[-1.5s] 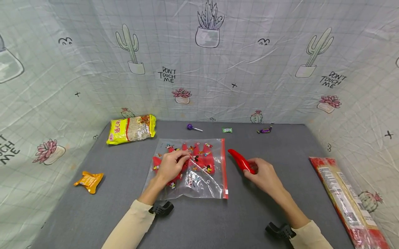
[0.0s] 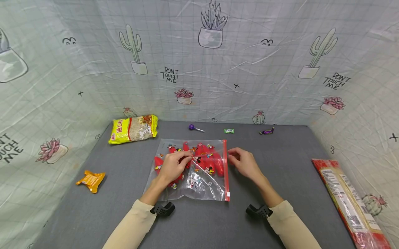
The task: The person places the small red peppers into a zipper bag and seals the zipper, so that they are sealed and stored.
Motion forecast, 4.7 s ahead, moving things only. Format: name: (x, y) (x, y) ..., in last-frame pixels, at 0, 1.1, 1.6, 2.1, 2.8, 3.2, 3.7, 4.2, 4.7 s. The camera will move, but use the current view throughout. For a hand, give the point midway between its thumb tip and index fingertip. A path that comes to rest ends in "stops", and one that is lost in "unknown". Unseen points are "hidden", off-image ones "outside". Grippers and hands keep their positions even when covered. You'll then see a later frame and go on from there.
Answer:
clear zipper bag with red seal: (190, 170) (189, 171) (188, 171) (189, 169) (205, 150) (211, 168) (209, 165) (209, 167) (209, 168)
left hand: (191, 157) (202, 163) (226, 200) (225, 191) (170, 146) (161, 141) stops
right hand: (227, 155) (224, 148) (224, 148) (226, 146) (248, 135) (259, 137) (254, 138) (212, 136) (167, 138)

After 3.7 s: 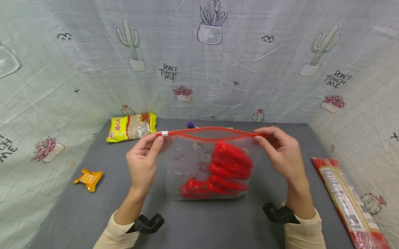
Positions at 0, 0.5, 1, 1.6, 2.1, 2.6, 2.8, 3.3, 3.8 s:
clear zipper bag with red seal: (208, 165) (208, 167) (208, 168) (208, 170) (207, 170) (211, 165) (214, 151) (212, 134) (210, 164)
left hand: (161, 137) (160, 138) (159, 139) (158, 141) (158, 141) (159, 133) (162, 119) (167, 119) (167, 184)
right hand: (254, 137) (211, 136) (165, 138) (177, 143) (239, 144) (264, 136) (264, 122) (258, 125) (252, 188)

